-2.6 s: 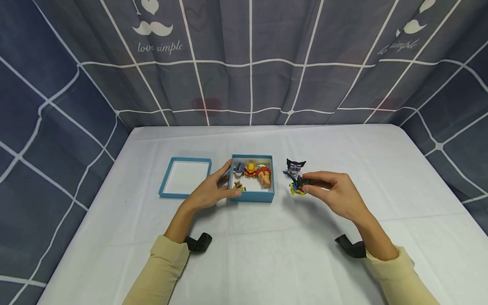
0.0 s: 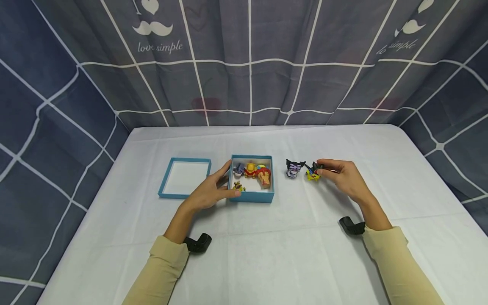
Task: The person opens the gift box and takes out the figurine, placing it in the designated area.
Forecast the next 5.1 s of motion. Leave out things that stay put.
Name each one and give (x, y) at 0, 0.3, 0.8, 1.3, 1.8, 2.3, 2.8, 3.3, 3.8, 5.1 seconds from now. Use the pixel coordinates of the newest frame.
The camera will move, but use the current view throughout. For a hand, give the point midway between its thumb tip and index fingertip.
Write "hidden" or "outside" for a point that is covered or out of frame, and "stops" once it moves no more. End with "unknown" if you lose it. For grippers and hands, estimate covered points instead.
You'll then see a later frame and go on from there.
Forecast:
right hand: (317, 166) (316, 166) (316, 166) (316, 166) (319, 163) (321, 157) (296, 167) (268, 175) (245, 180) (234, 184)

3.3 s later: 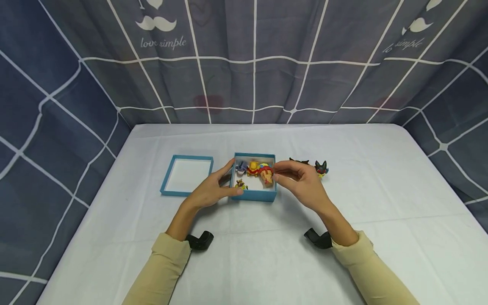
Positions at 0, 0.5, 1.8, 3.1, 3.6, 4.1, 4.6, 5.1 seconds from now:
small yellow and white ship figurine: (242, 185) (242, 185) (242, 185) (240, 183) (240, 182) (243, 177) (249, 174) (261, 172)
right hand: (272, 174) (248, 179) (237, 182) (236, 181) (236, 180) (240, 174) (248, 169) (262, 167)

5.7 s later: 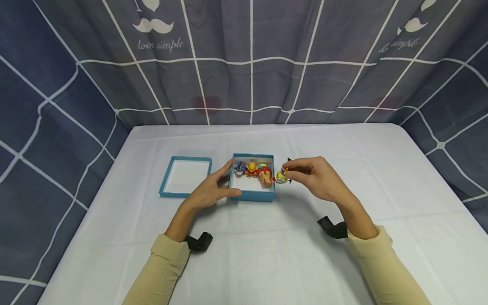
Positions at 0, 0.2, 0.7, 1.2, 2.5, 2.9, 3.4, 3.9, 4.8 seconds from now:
small yellow and white ship figurine: (281, 176) (289, 180) (304, 186) (327, 187) (332, 172) stops
right hand: (283, 173) (292, 177) (307, 184) (329, 184) (337, 168) (336, 167) (335, 168) (334, 167) (335, 163)

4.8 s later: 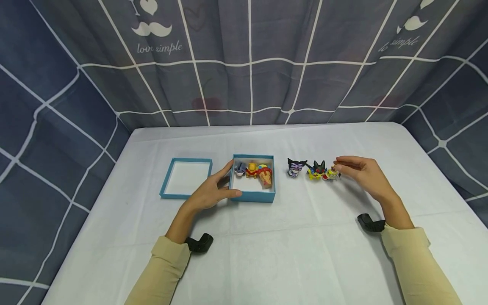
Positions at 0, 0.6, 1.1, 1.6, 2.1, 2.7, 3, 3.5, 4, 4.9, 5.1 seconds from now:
right hand: (336, 163) (340, 159) (327, 162) (295, 168) (263, 166) (253, 162) (249, 164) (245, 165) (246, 168) stops

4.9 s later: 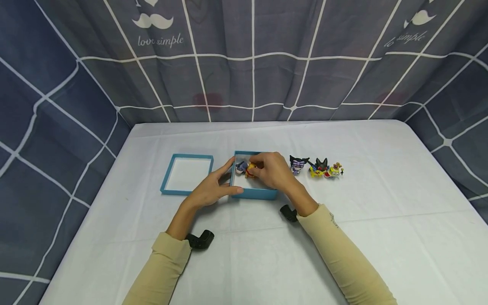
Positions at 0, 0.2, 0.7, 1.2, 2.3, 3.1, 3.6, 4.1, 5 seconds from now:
Winnie the Pooh figurine: (251, 170) (251, 171) (250, 171) (250, 169) (263, 169) (284, 179) (293, 182) (297, 185) (298, 187)
right hand: (246, 167) (246, 166) (247, 166) (248, 166) (262, 166) (284, 178) (292, 182) (296, 185) (298, 185)

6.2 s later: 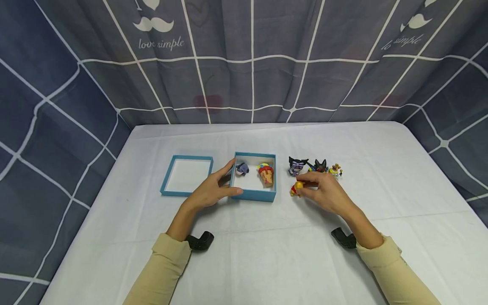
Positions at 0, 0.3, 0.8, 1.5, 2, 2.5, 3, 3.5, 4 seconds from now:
right hand: (297, 187) (296, 187) (297, 185) (293, 180) (275, 181) (258, 177) (247, 173) (241, 167) (236, 165)

